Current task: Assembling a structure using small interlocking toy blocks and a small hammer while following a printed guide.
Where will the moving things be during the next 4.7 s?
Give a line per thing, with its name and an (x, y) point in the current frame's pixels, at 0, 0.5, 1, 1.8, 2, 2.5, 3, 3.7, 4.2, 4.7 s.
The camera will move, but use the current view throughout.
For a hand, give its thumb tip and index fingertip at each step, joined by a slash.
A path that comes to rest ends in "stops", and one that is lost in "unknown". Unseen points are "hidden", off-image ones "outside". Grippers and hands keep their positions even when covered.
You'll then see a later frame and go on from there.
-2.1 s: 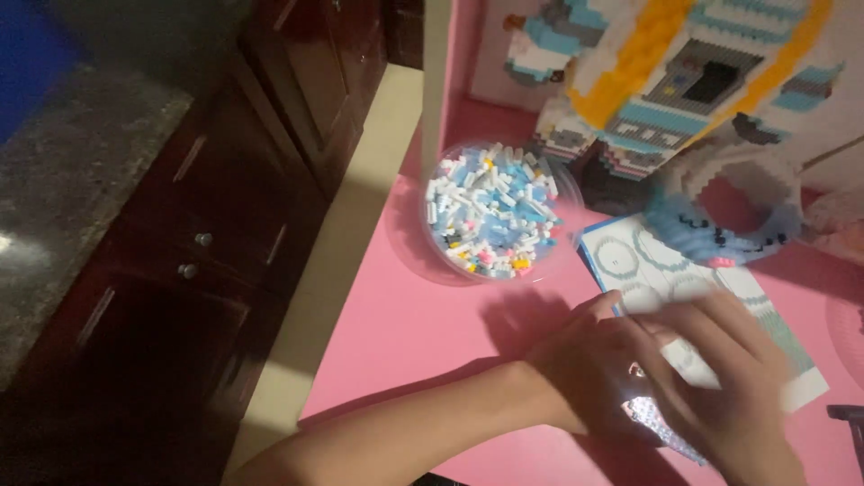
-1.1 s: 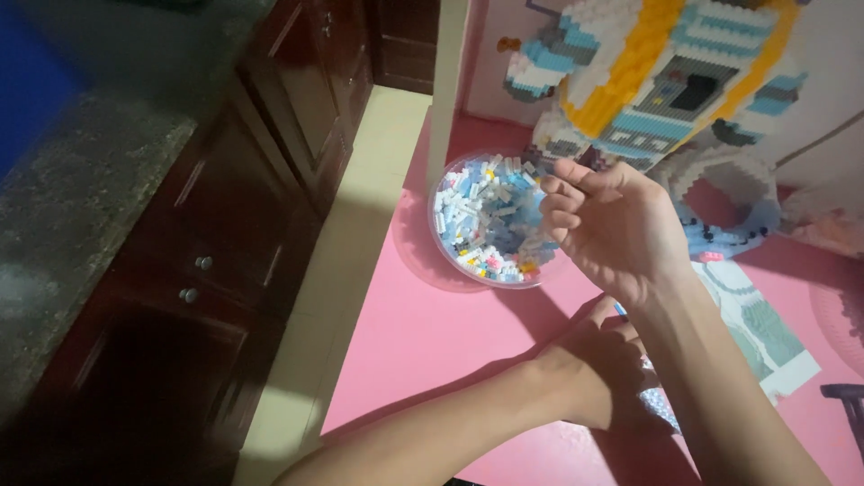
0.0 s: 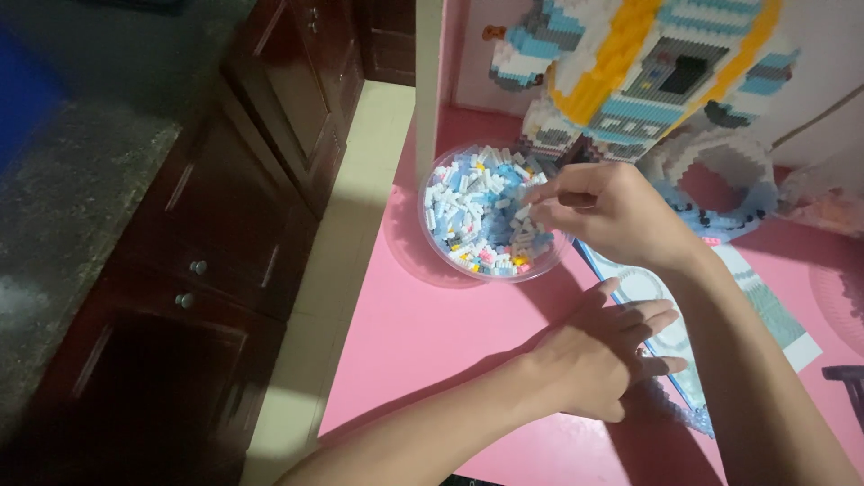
left hand: (622, 403)/(676, 366) (677, 419)/(668, 379) (673, 424)/(660, 376) (705, 428)/(682, 414) (730, 436)/(705, 421) (776, 443)/(783, 432) (678, 460)/(705, 442) (702, 426)/(693, 406) (699, 415)/(696, 388) (690, 403)/(698, 390)
right hand: (532, 213)/(527, 210) (506, 207)/(523, 218) (504, 205)/(525, 212) (769, 371)/(757, 366) (796, 375)/(779, 356) (818, 453)/(836, 417) (802, 435)/(812, 426) (738, 395)/(730, 395) (723, 398)/(715, 397) (713, 396)/(711, 402)

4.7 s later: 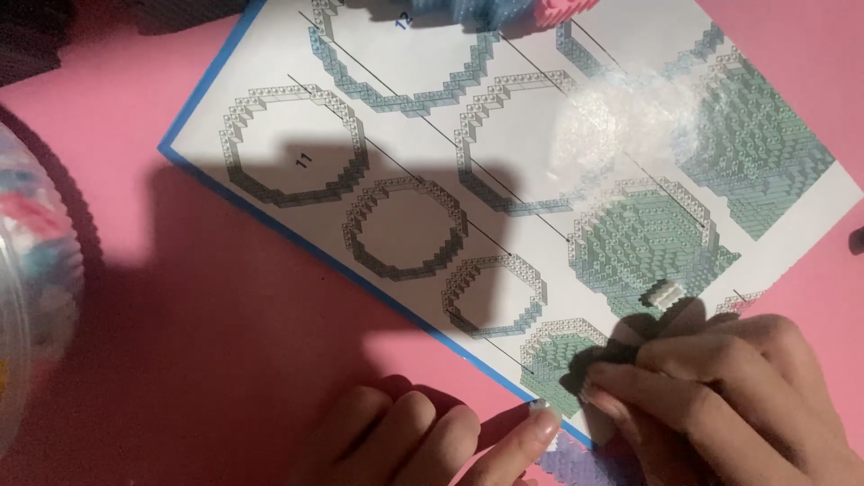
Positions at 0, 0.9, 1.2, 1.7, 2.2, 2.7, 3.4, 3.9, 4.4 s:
small black toy hammer: (857, 240) (857, 240) (857, 240) (857, 240) (857, 240) (857, 240) (857, 240) (857, 240) outside
small white block: hidden (587, 389) (585, 390) (582, 395) (580, 391) (563, 414) (551, 410) (550, 408) (546, 388)
left hand: (534, 434)/(553, 398) (515, 466)/(541, 406) (521, 454)/(527, 357) (513, 407)/(538, 342) (458, 429)/(503, 420) (540, 485)/(541, 430) (536, 483)/(524, 434) (524, 477)/(506, 456) outside/(521, 467)
right hand: (589, 381)/(589, 384) (573, 403)/(591, 365) (575, 397)/(588, 366) (573, 401)/(585, 370) (571, 399)/(578, 375) (562, 447)/(564, 403) (552, 439)/(550, 399) (549, 426)/(555, 411) outside

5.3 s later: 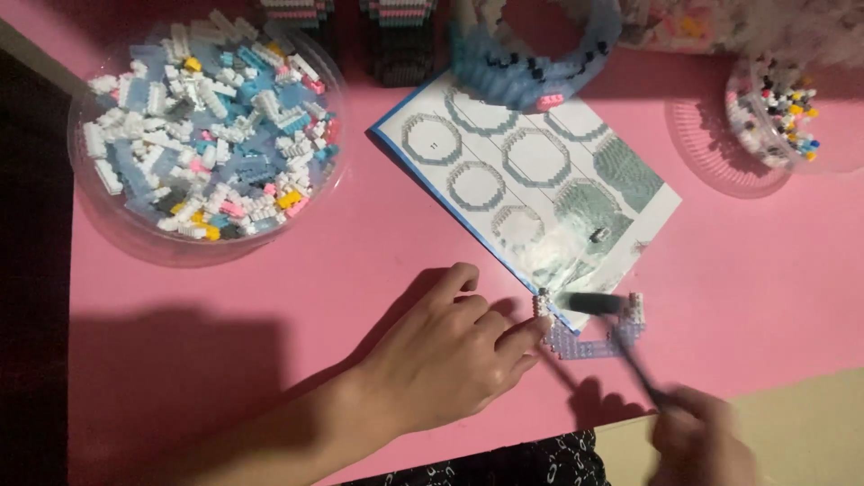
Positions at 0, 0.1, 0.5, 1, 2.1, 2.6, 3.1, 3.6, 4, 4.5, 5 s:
small black toy hammer: (628, 354) (606, 347) (723, 312) (736, 243) (736, 243) (736, 243) (736, 243) (736, 243) (736, 243) (736, 243) (724, 245)
small white block: (599, 235) (599, 235) (599, 235) hidden (578, 281) (567, 288) (562, 287) (560, 286) stops
left hand: (537, 348)/(537, 316) (538, 349)/(535, 319) (539, 353)/(540, 317) (562, 393)/(555, 284) (555, 345)/(551, 299) (548, 348)/(544, 307) (549, 344)/(544, 305) (550, 339)/(544, 308) (537, 321)/(528, 320) (539, 326)/(542, 311) (545, 351)/(554, 313)
right hand: (681, 422)/(675, 403) (678, 411)/(656, 399) (764, 382)/(748, 370) (632, 249)/(627, 235) (581, 306)/(581, 264) (570, 312)/(570, 264) (569, 296)/(564, 273) (566, 293)/(560, 275) (554, 301)/(563, 275) (639, 303)/(640, 260) (764, 316)/(729, 314)

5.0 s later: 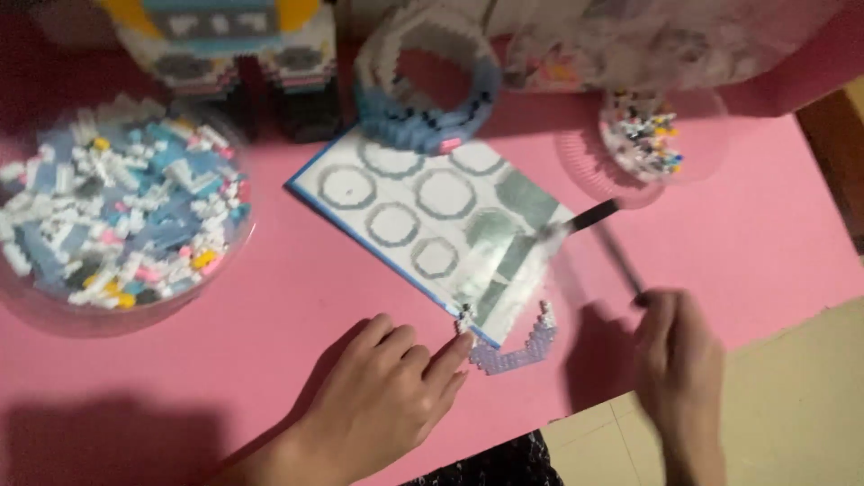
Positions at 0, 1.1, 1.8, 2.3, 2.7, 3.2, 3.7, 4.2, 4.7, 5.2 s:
small black toy hammer: (614, 254) (656, 260) (624, 240) stops
left hand: (465, 368)/(469, 333) (486, 424)/(471, 307) (494, 417)/(460, 313) (470, 402)/(463, 330) (468, 386)/(473, 336) (473, 383)/(467, 345) (467, 386)/(462, 356) (461, 392)/(450, 364) (462, 391)/(452, 377) (463, 394)/(452, 373)
right hand: (655, 311)/(631, 312) (685, 302)/(680, 304) (609, 244)/(614, 239) (162, 158)/(160, 159) (174, 159)/(212, 182) (160, 183)/(173, 186) (136, 199)/(153, 204) (152, 205)/(169, 210) (103, 222)/(119, 212) (131, 182)/(146, 184)

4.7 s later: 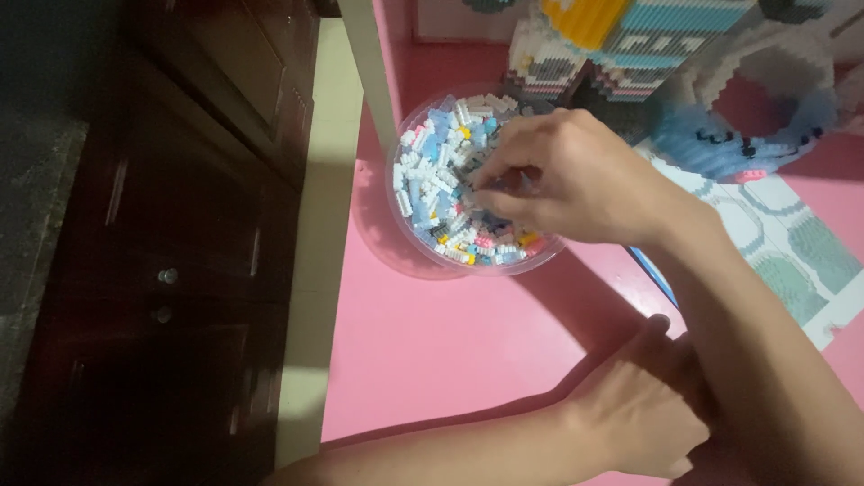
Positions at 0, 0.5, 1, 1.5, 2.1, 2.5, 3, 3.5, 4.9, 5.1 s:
small white block: hidden (512, 168) (675, 269) (827, 363) (801, 373) (771, 362) (764, 363) (759, 362) (757, 350) (757, 350)
left hand: (710, 441)/(691, 422) (705, 444)/(686, 416) (755, 477)/(747, 414) (768, 447)/(751, 405) (768, 444)/(763, 403) (739, 423)/(744, 382) (719, 407)/(736, 376) (724, 404)/(722, 377) (735, 382)/(737, 361) (741, 390)/(749, 356)
right hand: (475, 200)/(477, 193) (522, 175)/(520, 177) outside (805, 362)/(829, 354) (800, 378)/(809, 378) (764, 370)/(782, 360) (768, 369)/(774, 363) (774, 376)/(760, 348) outside outside

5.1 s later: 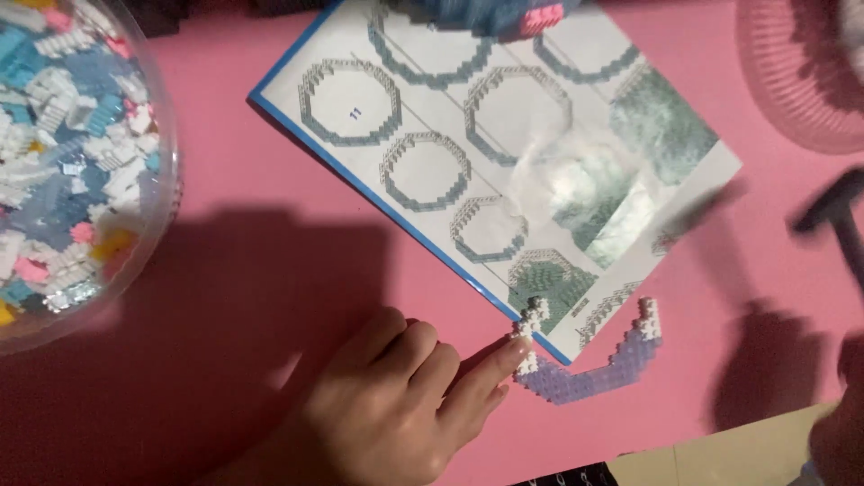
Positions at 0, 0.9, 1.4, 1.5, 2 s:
small black toy hammer: (851, 250) (857, 305) (796, 251) (794, 253) (789, 246)
left hand: (512, 377)/(524, 327) (525, 411)/(531, 347) (545, 443)/(556, 316) (556, 440)/(560, 319) (540, 396)/(546, 308)
right hand: (804, 391)/(793, 380) (852, 366)/(832, 369) (807, 295)/(785, 306) (816, 305)/(789, 304) (787, 284)/(821, 280)

